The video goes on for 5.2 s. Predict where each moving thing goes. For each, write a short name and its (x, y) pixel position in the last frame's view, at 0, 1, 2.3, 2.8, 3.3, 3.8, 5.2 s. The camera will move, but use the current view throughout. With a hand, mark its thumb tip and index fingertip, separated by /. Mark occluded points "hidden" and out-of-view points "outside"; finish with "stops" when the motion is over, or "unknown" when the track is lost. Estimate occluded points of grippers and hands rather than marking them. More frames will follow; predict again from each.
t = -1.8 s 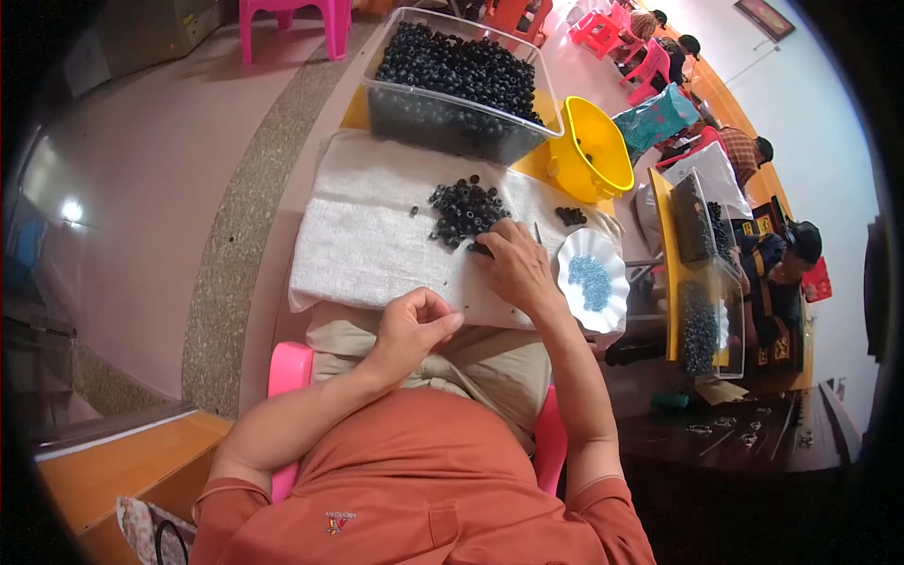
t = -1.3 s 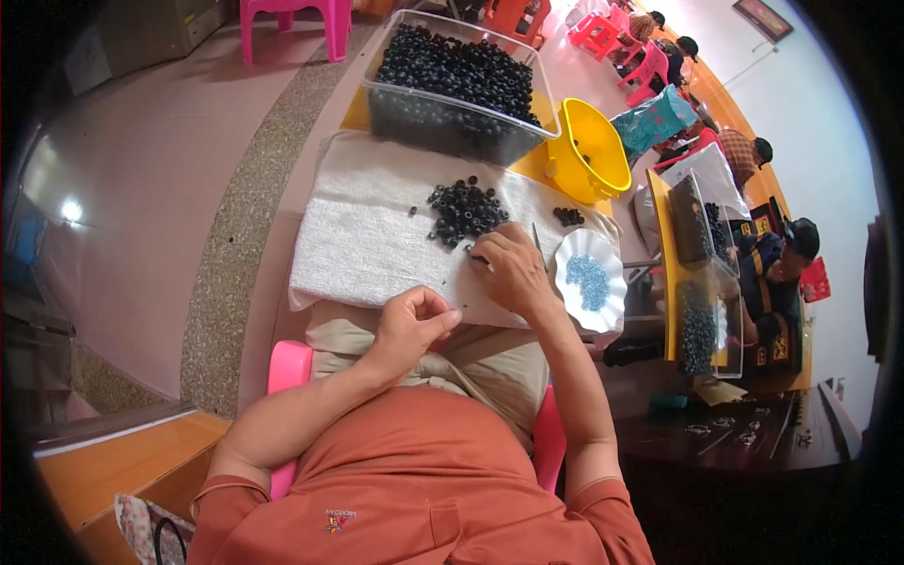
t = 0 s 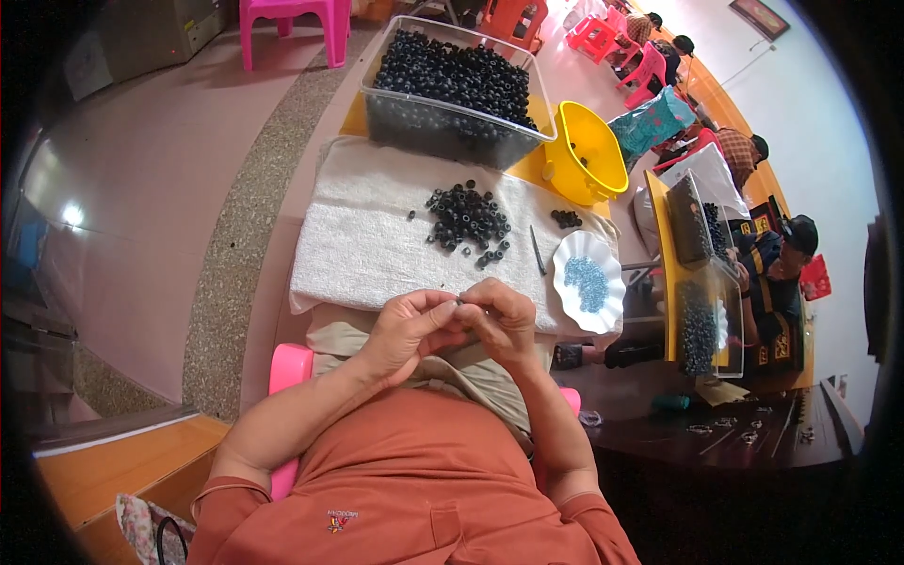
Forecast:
right hand: (458, 311)/(464, 303) (465, 315)/(469, 309) (475, 310)/(476, 302) (468, 321)/(468, 312) (469, 324)/(468, 318) (476, 271)/(479, 268) (575, 290)/(572, 289)

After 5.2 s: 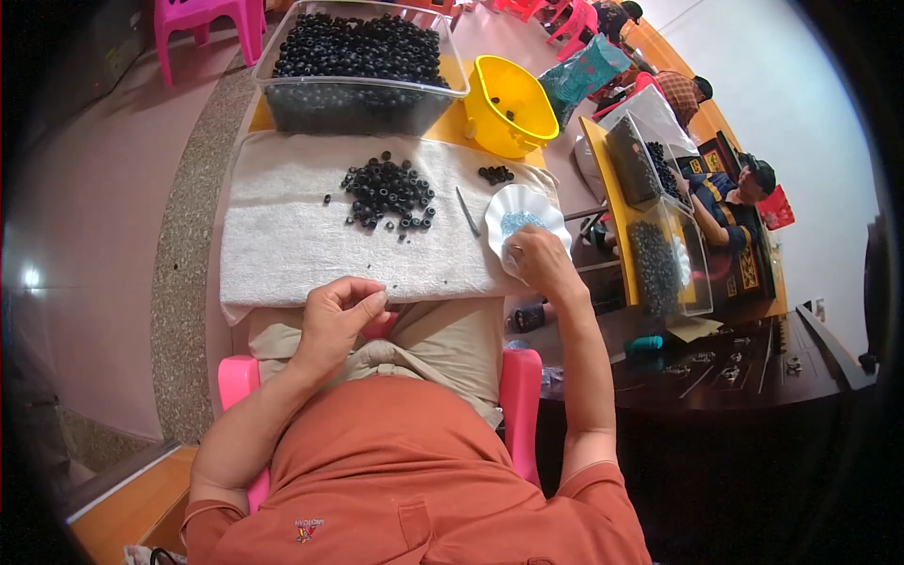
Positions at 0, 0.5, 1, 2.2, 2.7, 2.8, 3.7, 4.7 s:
right hand: (516, 248)/(513, 246) (513, 249)/(513, 246) (516, 250)/(514, 246) (527, 242)/(520, 230) (518, 242)/(523, 236) (516, 243)/(524, 240) (526, 239)/(522, 236) (527, 239)/(527, 231)

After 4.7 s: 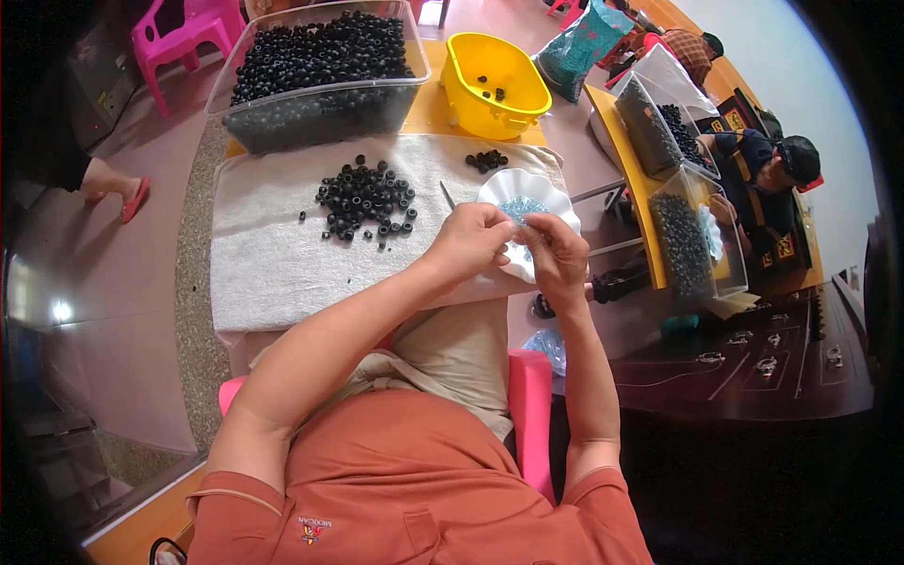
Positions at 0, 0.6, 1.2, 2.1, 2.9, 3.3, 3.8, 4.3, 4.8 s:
left hand: (516, 224)/(514, 234) (511, 219)/(503, 224) (512, 221)/(502, 224) (516, 218)/(506, 220) (509, 221)/(499, 222) (513, 234)/(506, 227) (468, 294)/(473, 287) (430, 322)/(427, 315) (424, 340)/(421, 330)
right hand: (524, 230)/(523, 221) (524, 234)/(525, 228) (526, 235)/(526, 229) (522, 224)/(517, 217) (529, 230)/(531, 220) (539, 236)/(540, 230) (493, 284)/(490, 274) (453, 319)/(455, 314) (445, 334)/(444, 330)

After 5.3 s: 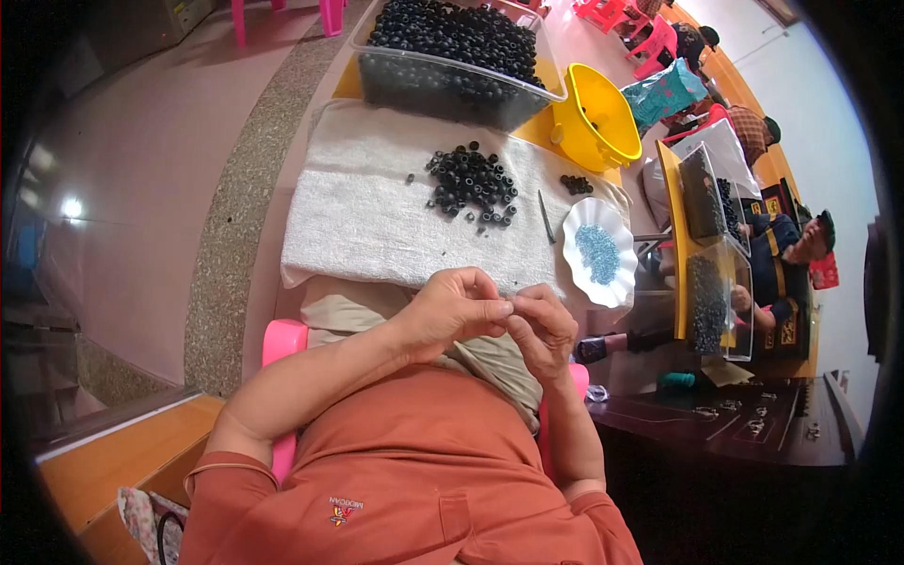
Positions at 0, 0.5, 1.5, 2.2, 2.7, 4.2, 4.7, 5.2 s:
black ring-shaped bead: hidden hidden hidden (498, 221) (501, 231) (515, 244) (507, 243) (505, 252)
left hand: (503, 303)/(497, 301) (496, 281)/(499, 276) (470, 260)/(471, 253) (463, 256)/(463, 250) (465, 259)/(464, 254) (466, 264)/(464, 259) stops
right hand: (506, 314)/(508, 302) (502, 296)/(506, 283) (476, 227)/(478, 217) (504, 235)/(499, 223) (508, 241)/(500, 228) (530, 243)/(521, 231) (513, 251)/(513, 243) (502, 262)/(505, 248)

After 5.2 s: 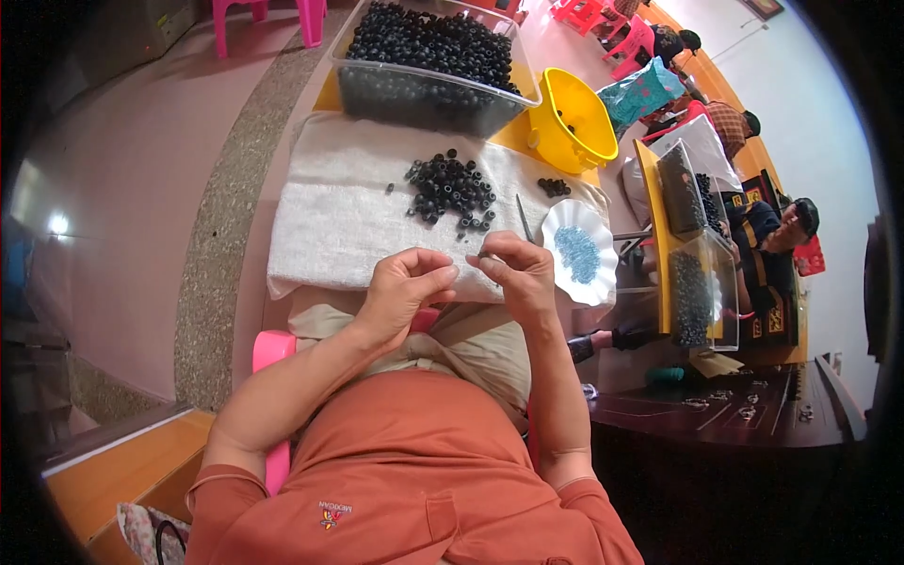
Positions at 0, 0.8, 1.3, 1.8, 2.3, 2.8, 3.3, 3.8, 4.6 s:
black ring-shaped bead: (484, 256) hidden hidden (472, 278) (470, 279) (468, 284) (469, 289) (466, 282) (457, 265)
left hand: (450, 270)/(449, 266) (453, 276)/(454, 272) (459, 291)/(458, 284) (460, 281)/(462, 275) (460, 283)/(464, 275) (460, 288)/(449, 279) (463, 291)/(451, 285) (459, 283)/(446, 278) (444, 265)/(435, 265)
right hand: (482, 266)/(484, 252) (468, 290)/(467, 276) (471, 298)/(469, 289) (479, 284)/(479, 275) (478, 283)/(474, 274) (476, 291)/(473, 284) (477, 296)/(473, 288) (472, 288)/(468, 280) (448, 282)/(457, 254)

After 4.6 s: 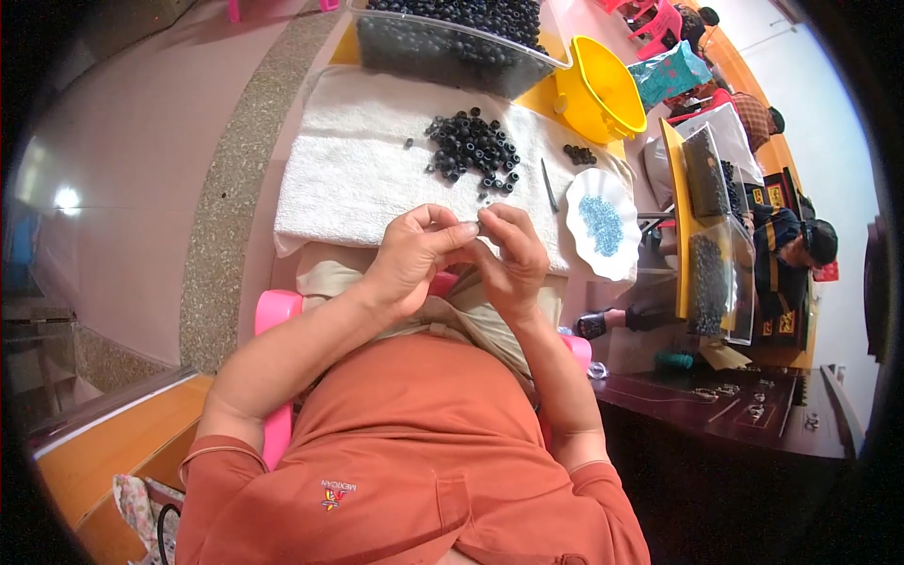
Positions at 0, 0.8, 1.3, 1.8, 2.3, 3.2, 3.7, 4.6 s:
black ring-shaped bead: (479, 226) (479, 223) (531, 198) hidden hidden hidden hidden hidden
black ring-shaped bead: hidden hidden hidden hidden hidden hidden (486, 188) (473, 214)
left hand: (466, 225)/(456, 225) (467, 225)/(459, 221) (466, 229)/(460, 228) (456, 224)/(452, 220) (443, 200)/(439, 195) (436, 195)/(431, 188) (438, 196)/(434, 189) (458, 208)/(460, 204)
right hand: (468, 244)/(480, 214) (468, 239)/(480, 210) (521, 208)/(534, 183) (633, 103)/(640, 91) (532, 179)/(531, 165) (494, 204)/(492, 186) (494, 200)/(494, 183) (473, 225)/(481, 208)

